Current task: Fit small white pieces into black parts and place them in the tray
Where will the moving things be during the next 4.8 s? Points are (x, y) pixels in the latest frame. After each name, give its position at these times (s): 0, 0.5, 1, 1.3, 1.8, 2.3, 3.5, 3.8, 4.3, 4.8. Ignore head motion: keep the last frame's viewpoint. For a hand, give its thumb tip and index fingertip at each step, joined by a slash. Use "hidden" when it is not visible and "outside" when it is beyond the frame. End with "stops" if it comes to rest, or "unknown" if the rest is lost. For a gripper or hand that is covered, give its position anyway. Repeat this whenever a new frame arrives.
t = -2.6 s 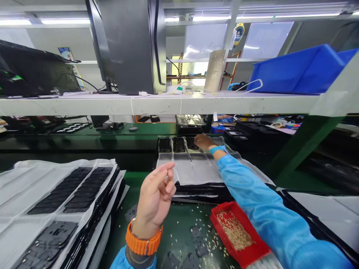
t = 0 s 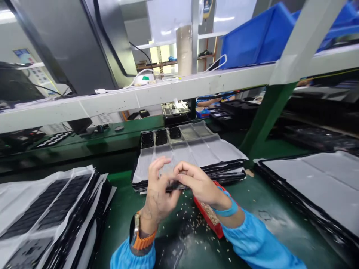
flat black plastic part: (173, 183) (160, 173) (181, 199) (190, 205) (184, 196) (174, 186) (166, 192) (165, 189) (167, 180) (166, 180)
left hand: (172, 182)/(174, 177) (161, 170)/(166, 169) (183, 189)/(189, 182) (192, 192)/(198, 194) (185, 187)/(189, 186) (179, 185)/(180, 179) (165, 192)/(173, 186) (171, 188)/(177, 180) (166, 179)/(167, 172) (165, 179)/(165, 171)
right hand: (174, 176)/(175, 178) (172, 178)/(174, 181) (186, 189)/(181, 192) (195, 189)/(187, 196) (191, 185)/(183, 187) (182, 182)/(176, 186) (169, 193)/(159, 196) (169, 193)/(162, 197) (191, 168)/(186, 175) (184, 176)/(176, 170)

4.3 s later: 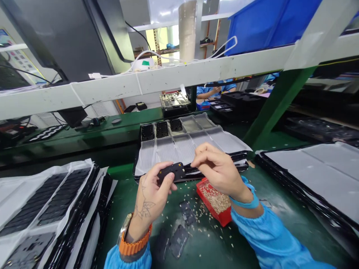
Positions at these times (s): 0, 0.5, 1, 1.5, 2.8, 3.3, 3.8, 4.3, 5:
flat black plastic part: (171, 173) (171, 173) (169, 172) (175, 174) (176, 170) (176, 172) (182, 165) (175, 174) (175, 172)
left hand: (172, 172)/(172, 165) (171, 172)/(170, 164) (169, 170)/(167, 163) (175, 174)/(177, 167) (174, 169)/(177, 175) (170, 169)/(175, 169) (176, 171)/(181, 174) (173, 175)/(177, 178) (173, 174)/(174, 178)
right hand: (199, 160)/(194, 168) (192, 168)/(184, 163) (193, 166)/(186, 163) (179, 168)/(179, 169) (181, 162)/(184, 168) (181, 163)/(182, 170) (180, 162)/(182, 164) (179, 172)/(177, 179) (180, 172)/(177, 177)

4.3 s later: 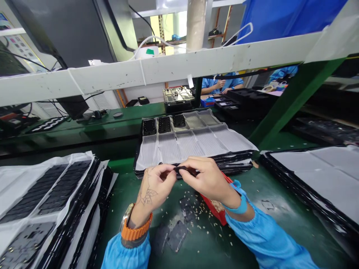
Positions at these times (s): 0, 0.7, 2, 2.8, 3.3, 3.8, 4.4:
flat black plastic part: (177, 170) (177, 169) (216, 211) (181, 118) (178, 124) (178, 124) hidden
flat black plastic part: (161, 238) (161, 238) (161, 238) (161, 238) (161, 238) (154, 216) (180, 174)
left hand: (175, 171)/(179, 174) (175, 170)/(176, 175) (213, 187)/(212, 198) (153, 201)/(153, 193) (152, 255)/(146, 236) (147, 222)/(151, 224) (180, 177)/(178, 169)
right hand: (182, 169)/(179, 175) (182, 168)/(179, 174) (230, 188)/(220, 201) (183, 117)/(183, 117) (179, 114)/(182, 120) unknown

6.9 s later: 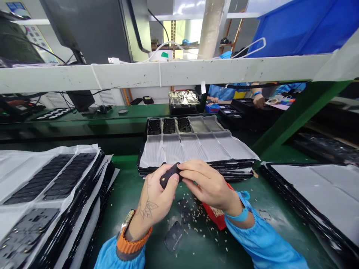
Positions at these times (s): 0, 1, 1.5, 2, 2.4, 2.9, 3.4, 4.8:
flat black plastic part: (170, 176) (174, 179) (173, 181) (174, 178) (172, 183) (171, 184) (172, 184) (174, 178)
left hand: (177, 174)/(180, 172) (178, 179)/(183, 177) (179, 183)/(184, 178) (175, 188)/(183, 178) (175, 191)/(184, 186) (177, 189)/(183, 187) (173, 191)/(183, 185) (173, 189)/(182, 181)
right hand: (186, 178)/(179, 177) (186, 181)/(182, 186) (186, 189)/(176, 189) (181, 194)/(170, 192) stops

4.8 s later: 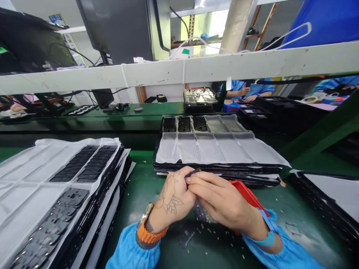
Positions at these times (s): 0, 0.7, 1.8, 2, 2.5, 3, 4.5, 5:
flat black plastic part: (191, 176) (190, 175) (275, 148) (280, 150) (266, 150) (242, 151) (220, 156) (212, 159)
left hand: (190, 186)/(200, 180) (196, 178)/(196, 178) (152, 142)/(148, 139) (148, 149)/(143, 146) (158, 180)/(158, 183) (232, 165)/(230, 177) (212, 156)/(211, 161) (206, 159)/(207, 161)
right hand: (199, 193)/(188, 190) (224, 172)/(220, 172) (290, 149)/(286, 161) (297, 148)/(295, 161) (283, 150)/(275, 156) (260, 149)/(259, 157) (229, 156)/(228, 160) (219, 150)/(214, 155)

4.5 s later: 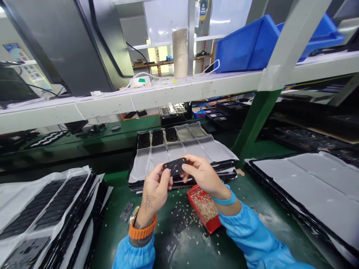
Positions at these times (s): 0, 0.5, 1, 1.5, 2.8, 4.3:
left hand: (169, 168)/(171, 172) (169, 170)/(172, 171) (171, 173)/(175, 173) (169, 170)/(171, 173) (171, 170)/(172, 180) (170, 168)/(170, 174)
right hand: (179, 165)/(181, 168) (176, 160)/(176, 165) (178, 163)/(177, 167) (175, 166)/(173, 167) (177, 161)/(179, 163) (176, 167)/(177, 163)

